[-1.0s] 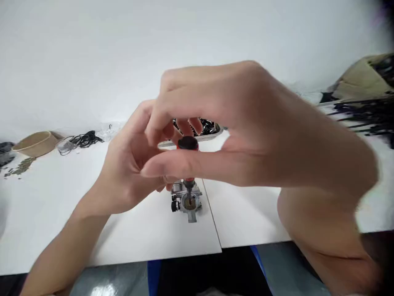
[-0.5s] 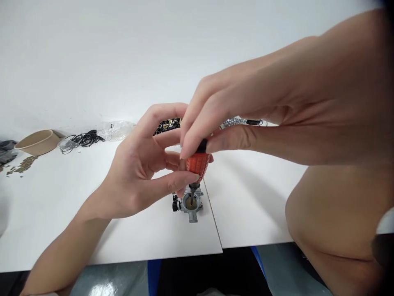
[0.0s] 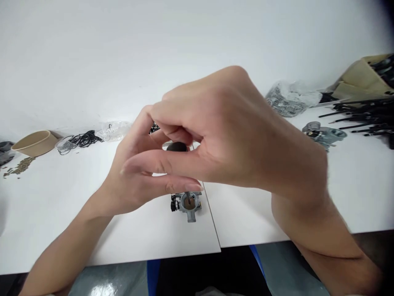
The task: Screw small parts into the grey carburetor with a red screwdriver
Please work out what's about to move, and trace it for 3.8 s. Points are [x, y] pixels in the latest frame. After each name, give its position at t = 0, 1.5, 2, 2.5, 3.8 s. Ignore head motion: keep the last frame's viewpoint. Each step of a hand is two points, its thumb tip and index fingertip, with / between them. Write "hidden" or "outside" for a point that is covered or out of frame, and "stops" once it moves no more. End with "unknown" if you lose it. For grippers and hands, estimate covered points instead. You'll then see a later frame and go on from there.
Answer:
red-handled screwdriver: [180, 158] [185, 165] [188, 171] [177, 174] [177, 184]
left hand: [199, 194]/[192, 131] [203, 205]/[204, 130] [189, 206]/[200, 131] [194, 209]/[197, 122] [199, 212]/[210, 178]

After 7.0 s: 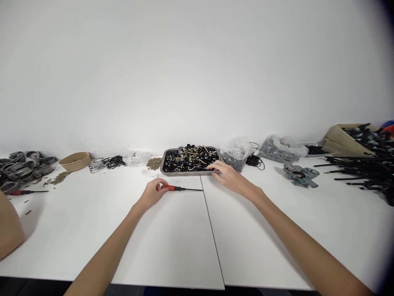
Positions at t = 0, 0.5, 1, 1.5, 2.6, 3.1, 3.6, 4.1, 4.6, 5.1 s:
grey carburetor: hidden hidden hidden hidden [74, 176] [78, 177] [82, 177] [180, 190] [190, 199] [190, 205]
left hand: [169, 188]/[167, 186] [172, 184]/[172, 182] [169, 187]/[171, 183] [170, 183]/[168, 182] [103, 156]/[104, 153] unknown
right hand: [215, 172]/[207, 170] [206, 183]/[200, 180] [204, 183]/[199, 180] [204, 183]/[200, 179] [204, 184]/[199, 180] [203, 185]/[199, 181] [203, 185]/[199, 182] [198, 191]/[195, 182] [191, 204]/[188, 194] [189, 212]/[185, 200]

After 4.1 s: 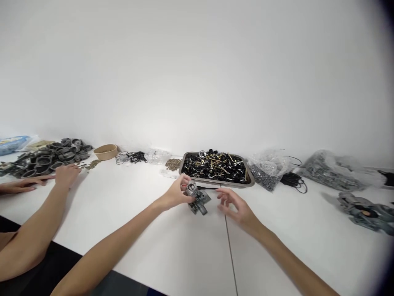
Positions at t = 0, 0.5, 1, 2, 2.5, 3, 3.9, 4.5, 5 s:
grey carburetor: [198, 198] [208, 210] [206, 216] stops
brass shaft with black lever: hidden hidden hidden hidden hidden [184, 179] [182, 191] [187, 208] [193, 218]
left hand: [193, 197]/[188, 183] [200, 211]/[201, 193] [199, 213]/[202, 199] [194, 207]/[200, 202] [196, 204]/[199, 201] [186, 185]/[185, 177] [184, 187]/[177, 193] [187, 202]/[180, 212] [191, 212]/[184, 222]
right hand: [218, 203]/[215, 192] [209, 217]/[207, 205] [205, 224]/[203, 210] [218, 164]/[217, 163] [211, 167]/[209, 166] [180, 179]/[182, 180] [210, 233]/[205, 197] [206, 240]/[204, 198] [204, 237]/[203, 198]

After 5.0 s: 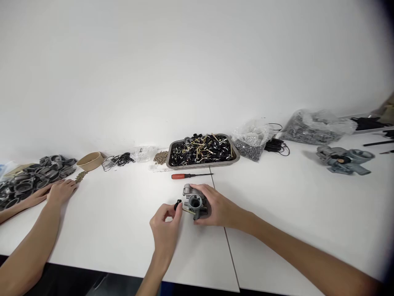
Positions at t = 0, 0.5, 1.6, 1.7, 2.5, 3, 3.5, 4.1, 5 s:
left hand: [179, 202]/[175, 213] [180, 194]/[175, 204] [181, 201]/[184, 213] [181, 201]/[184, 212] [179, 201]/[177, 199] [183, 202]/[184, 203] [183, 202]/[185, 204] [180, 188]/[168, 195] [175, 185]/[160, 192]
right hand: [196, 223]/[189, 186] [196, 224]/[189, 186] [195, 223]/[189, 186] [196, 223]/[189, 186] [196, 225]/[189, 185] [197, 225]/[189, 185] [197, 224]/[189, 186] [196, 227]/[188, 186] [199, 139]/[197, 139]

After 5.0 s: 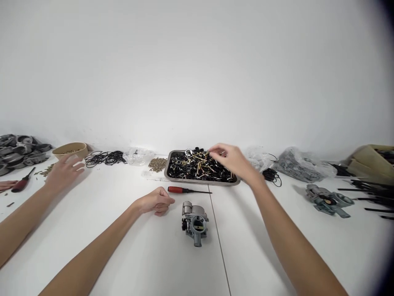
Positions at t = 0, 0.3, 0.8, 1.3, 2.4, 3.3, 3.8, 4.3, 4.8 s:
red-handled screwdriver: [186, 191] [186, 191] [186, 191] [186, 191] [184, 193] [128, 175] stops
left hand: [177, 201]/[158, 207] [172, 192]/[169, 197] [94, 165]/[92, 174] [171, 195]/[167, 202] [178, 196]/[178, 192] [125, 167]/[123, 177] stops
right hand: [211, 155]/[207, 155] [201, 169]/[198, 172] [205, 166]/[200, 167] [217, 164]/[213, 164] [211, 168]/[208, 171] stops

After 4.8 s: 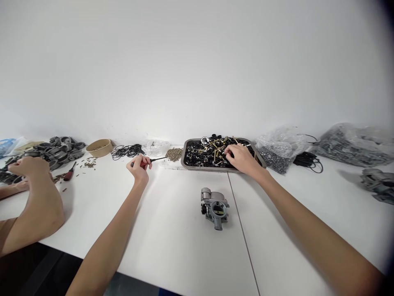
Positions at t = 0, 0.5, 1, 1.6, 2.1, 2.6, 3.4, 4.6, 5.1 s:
red-handled screwdriver: [147, 161] [155, 162] [177, 174] [148, 152] [94, 160] [103, 161] stops
left hand: [143, 156]/[144, 164] [146, 154]/[145, 162] [171, 163]/[170, 169] [144, 146]/[150, 151] [96, 153]/[90, 155] [108, 158]/[102, 158] stops

